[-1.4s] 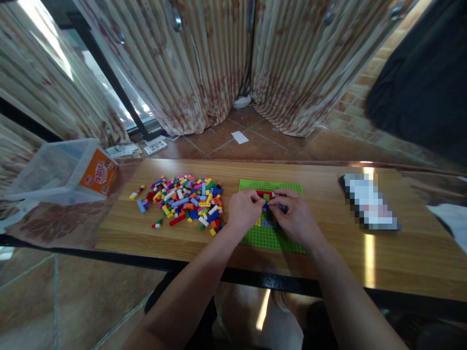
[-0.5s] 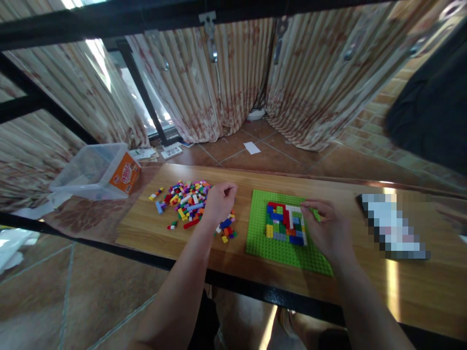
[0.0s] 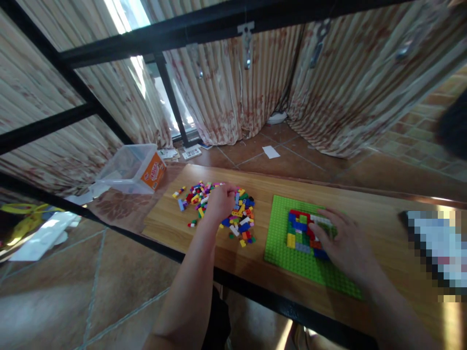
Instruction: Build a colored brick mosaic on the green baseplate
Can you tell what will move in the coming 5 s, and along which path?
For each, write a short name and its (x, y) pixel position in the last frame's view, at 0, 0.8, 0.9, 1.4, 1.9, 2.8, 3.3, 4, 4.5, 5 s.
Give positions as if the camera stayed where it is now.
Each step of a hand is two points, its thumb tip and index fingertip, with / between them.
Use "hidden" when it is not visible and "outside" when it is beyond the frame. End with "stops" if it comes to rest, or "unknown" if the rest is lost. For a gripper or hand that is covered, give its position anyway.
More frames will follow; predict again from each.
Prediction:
small light blue brick: hidden hidden (242, 200) (286, 217) (291, 219) stops
small yellow brick: hidden hidden hidden hidden hidden hidden hidden hidden (255, 201) (280, 212)
left hand: (232, 193)/(239, 193) (234, 205)/(238, 208) (238, 202)/(242, 206) (286, 214)/(291, 217) (291, 217)/(294, 221) (290, 218)/(293, 224) (244, 194)/(250, 195) (235, 216)/(242, 217) (255, 204)/(256, 207) (279, 210)/(279, 220)
right hand: (312, 224)/(314, 213) (305, 227)/(305, 216) (305, 227)/(305, 216) (299, 229)/(299, 217) stops

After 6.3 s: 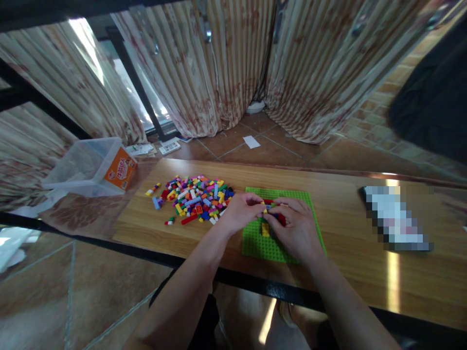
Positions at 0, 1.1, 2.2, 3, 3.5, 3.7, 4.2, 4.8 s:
small blue brick: hidden hidden hidden hidden hidden hidden (224, 194) (261, 200)
left hand: (266, 207)/(266, 208) (267, 209)/(264, 210) (239, 193)/(242, 195) (217, 192)/(225, 190) (221, 197)/(226, 193) (221, 197)/(226, 191) (222, 196)/(225, 193) (259, 200)/(264, 198)
right hand: (266, 213)/(268, 213) (289, 205)/(287, 203) stops

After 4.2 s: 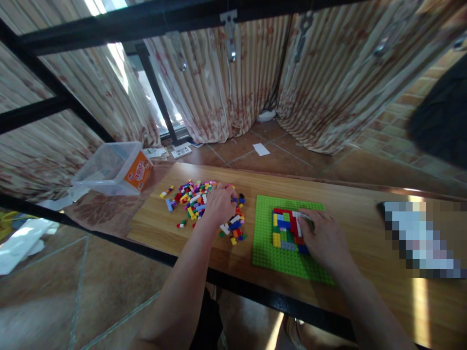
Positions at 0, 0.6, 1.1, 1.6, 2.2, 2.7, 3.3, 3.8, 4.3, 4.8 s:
small blue brick: (236, 200) (273, 208) (277, 213) (278, 214) (279, 215) (278, 214) hidden hidden hidden hidden
left hand: (233, 202)/(236, 200) (271, 209)/(277, 207) (275, 212)/(280, 212) (275, 211)/(281, 211) (276, 212)/(282, 215) (275, 212)/(280, 213) (273, 209)/(277, 206) (272, 208)/(278, 208) (272, 208)/(279, 209) (253, 199)/(259, 195)
right hand: (301, 218)/(298, 213) (300, 218)/(297, 213) (300, 218)/(296, 212) (300, 217)/(296, 212) (300, 217)/(297, 212) (300, 217)/(297, 212) (286, 221)/(280, 211) (284, 221)/(278, 212) (283, 221)/(279, 211) (322, 209)/(315, 203)

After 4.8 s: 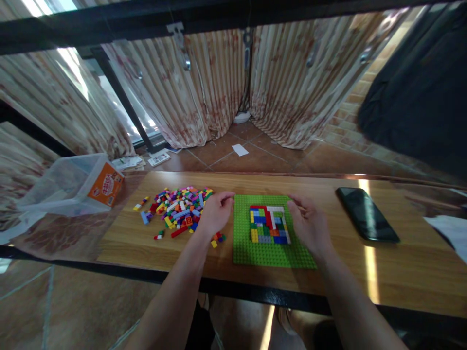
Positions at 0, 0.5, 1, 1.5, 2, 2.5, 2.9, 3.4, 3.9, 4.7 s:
small black brick: (220, 198) (220, 198) (239, 203) (265, 210) (291, 200) (291, 210) (286, 214) stops
left hand: (229, 201)/(236, 196) (221, 201)/(225, 196) (224, 199)/(229, 198) (266, 213)/(267, 204) (252, 201)/(253, 202) (247, 199)/(250, 203) (249, 201)/(252, 205) stops
right hand: (290, 202)/(285, 197) (283, 205)/(280, 201) (291, 203)/(286, 199) (267, 215)/(257, 206) (290, 203)/(287, 200) (292, 210)/(288, 210) (290, 213)/(283, 211) stops

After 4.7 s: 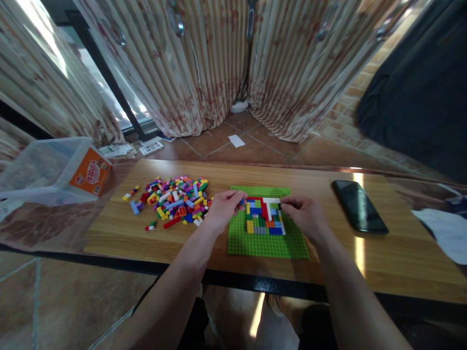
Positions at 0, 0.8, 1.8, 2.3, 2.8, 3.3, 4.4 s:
small blue brick: (242, 201) (249, 201) (289, 203) (280, 211) stops
left hand: (245, 193)/(249, 199) (248, 195)/(254, 198) (249, 199)/(251, 200) (250, 202)/(253, 203) (250, 203)/(253, 203) (248, 201)/(251, 201) (205, 235)/(216, 229)
right hand: (282, 204)/(279, 203) (281, 201)/(281, 203) (289, 206)/(288, 205) (282, 214)/(280, 215) (280, 212)/(280, 210) (280, 205)/(280, 209) (281, 202)/(280, 210)

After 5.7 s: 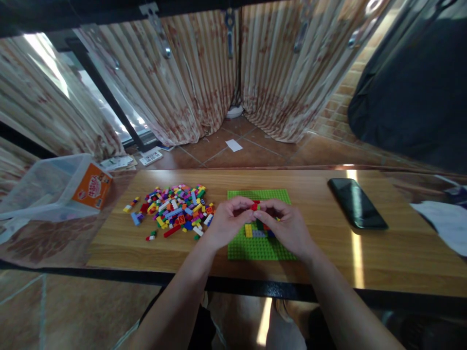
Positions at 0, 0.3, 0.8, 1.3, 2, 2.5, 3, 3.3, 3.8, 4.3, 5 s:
small red brick: (254, 207) (255, 209) (251, 206) (249, 205) (247, 205) (247, 206) (251, 207) (254, 210) (260, 211) (281, 213) (270, 219)
small green brick: hidden hidden (291, 201) (278, 215) (281, 211) (276, 213) (278, 214) hidden hidden hidden hidden
small orange brick: hidden hidden hidden hidden hidden hidden hidden hidden (255, 212) (243, 206) (244, 205)
left hand: (260, 214)/(257, 208) (261, 216)/(257, 211) (254, 211)/(252, 208) (252, 211)/(251, 208) (249, 212)/(249, 209) (249, 213)/(249, 211) (253, 213)/(254, 210) (257, 212)/(257, 211) (265, 219)/(258, 217) (246, 206)/(242, 206) (247, 210)/(244, 210)
right hand: (254, 213)/(256, 213) (257, 214)/(256, 216) (289, 206)/(288, 203) (280, 217)/(277, 217) (281, 212)/(282, 215) (273, 210)/(280, 215) (277, 206)/(282, 216) (266, 211)/(263, 207) (260, 214)/(257, 215) (281, 215)/(278, 213) (271, 220)/(271, 221)

